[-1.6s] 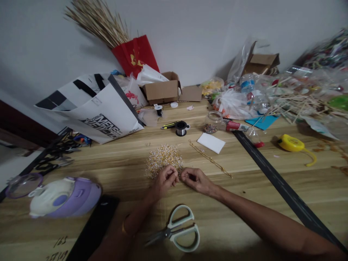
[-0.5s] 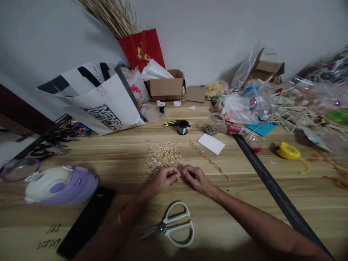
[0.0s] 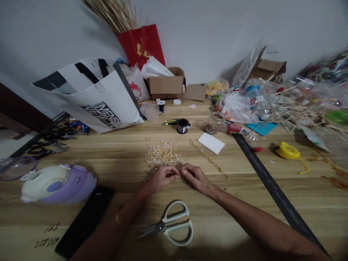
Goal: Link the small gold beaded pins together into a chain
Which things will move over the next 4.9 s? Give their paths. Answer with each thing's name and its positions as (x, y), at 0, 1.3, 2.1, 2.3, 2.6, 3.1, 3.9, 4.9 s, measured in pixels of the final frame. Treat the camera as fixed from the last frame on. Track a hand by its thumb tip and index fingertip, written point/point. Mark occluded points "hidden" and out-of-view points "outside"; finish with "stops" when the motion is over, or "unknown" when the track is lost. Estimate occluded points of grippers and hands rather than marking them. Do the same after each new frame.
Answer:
white-handled scissors: (169, 225) (169, 225) (173, 225) (183, 221) (192, 179) (193, 170) (189, 172) (192, 174)
short gold beaded pin chain: (180, 174) (178, 174) (171, 173) (170, 171) (168, 172) (168, 170) stops
left hand: (181, 179)/(179, 177) (179, 177)/(177, 178) (175, 168)/(173, 171) (174, 166)/(172, 169) (171, 164)/(170, 166) (170, 164)/(169, 163) (172, 167)/(171, 167) (174, 167)/(173, 169)
right hand: (183, 172)/(184, 178) (181, 173)/(182, 178) (177, 235)/(170, 221) (199, 231)/(181, 222) (196, 192)/(180, 175) (194, 181)/(190, 170) (191, 179)/(184, 170) (194, 179)/(189, 174)

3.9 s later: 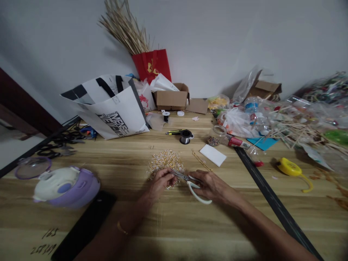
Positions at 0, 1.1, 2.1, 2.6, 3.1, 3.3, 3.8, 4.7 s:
white-handled scissors: (191, 182) (195, 185) (191, 206) (188, 218) stops
short gold beaded pin chain: (172, 179) (174, 179) (179, 177) (183, 180) stops
left hand: (176, 176)/(175, 176) (178, 176)/(176, 178) (178, 174)/(177, 172) (183, 182)/(182, 182) (185, 186)/(184, 185) (185, 186)/(184, 184) (185, 186)/(183, 185) (183, 184)/(183, 184)
right hand: (194, 189)/(187, 179) (197, 190)/(192, 185) unknown

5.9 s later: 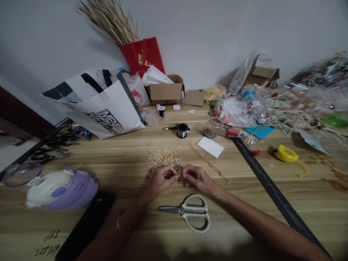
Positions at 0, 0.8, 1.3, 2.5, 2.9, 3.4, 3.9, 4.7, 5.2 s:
left hand: (180, 178)/(176, 177) (181, 178)/(177, 178) (182, 180)/(179, 179) (182, 178)/(180, 182) (183, 177)/(180, 181) (180, 174)/(179, 180) (183, 181)/(182, 183) (182, 181)/(181, 182) (181, 179)/(180, 179)

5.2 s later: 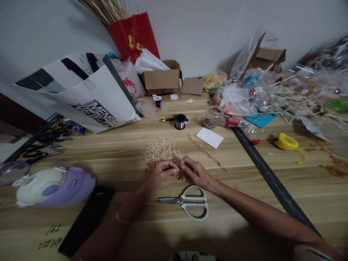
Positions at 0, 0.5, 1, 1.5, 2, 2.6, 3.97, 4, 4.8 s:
white-handled scissors: (186, 202) (186, 202) (186, 202) (185, 197) (191, 164) (191, 168) hidden hidden (183, 211)
short gold beaded pin chain: (178, 173) (177, 172) (171, 170) (169, 168) (166, 167) (169, 168) (171, 167) (171, 167) (179, 167)
left hand: (179, 171)/(178, 172) (179, 171)/(177, 171) (175, 165)/(173, 166) (171, 162)/(169, 162) (167, 161)/(167, 160) (170, 164)/(170, 163) (172, 165)/(171, 162) (173, 165)/(172, 162) (179, 170)/(177, 166)
right hand: (182, 166)/(182, 171) (181, 167)/(182, 171) (185, 186)/(184, 184) (194, 202)/(185, 195) (194, 174)/(185, 160) (190, 183)/(185, 167) unknown

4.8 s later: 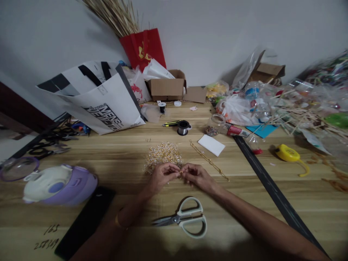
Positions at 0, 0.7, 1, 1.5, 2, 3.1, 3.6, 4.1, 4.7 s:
short gold beaded pin chain: (181, 172) (179, 169) (177, 168) (180, 171) (181, 174) (177, 184) (176, 179) (170, 181) (170, 185)
left hand: (181, 175)/(179, 171) (174, 170)/(176, 170) (171, 168)/(173, 169) (176, 175)/(179, 171) (178, 181)/(180, 183) (176, 189)/(171, 190) (174, 179)/(170, 180) (162, 187)/(161, 189) (157, 190)/(157, 191)
right hand: (181, 175)/(182, 175) (184, 168)/(186, 172) (184, 169)/(185, 172) (184, 171)/(183, 171) (188, 168)/(189, 171) (185, 182)/(180, 183) (185, 178)/(180, 180) (185, 183)/(178, 182) (190, 183)/(187, 182)

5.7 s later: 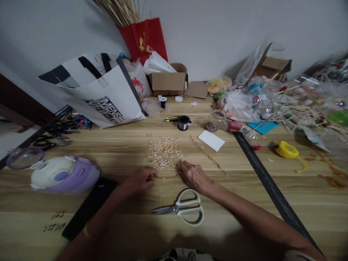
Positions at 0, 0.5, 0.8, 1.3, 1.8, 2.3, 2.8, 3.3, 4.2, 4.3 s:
short gold beaded pin chain: (167, 177) (166, 176) (165, 176) (163, 176) (162, 176) (162, 178) (176, 179) (178, 178) (174, 180) (174, 180)
left hand: (152, 182)/(155, 182) (149, 179)/(152, 179) (147, 178)/(150, 177) (145, 175)/(147, 175) (141, 174)/(143, 175) (133, 175)/(136, 177) (174, 181)/(180, 168) (175, 182)/(181, 171) (171, 180)/(173, 183) (172, 180)/(173, 183)
right hand: (181, 171)/(181, 171) (185, 171)/(185, 174) (187, 175)/(184, 176) (186, 176)/(184, 179) (186, 178)/(183, 180) (182, 179)/(181, 183) stops

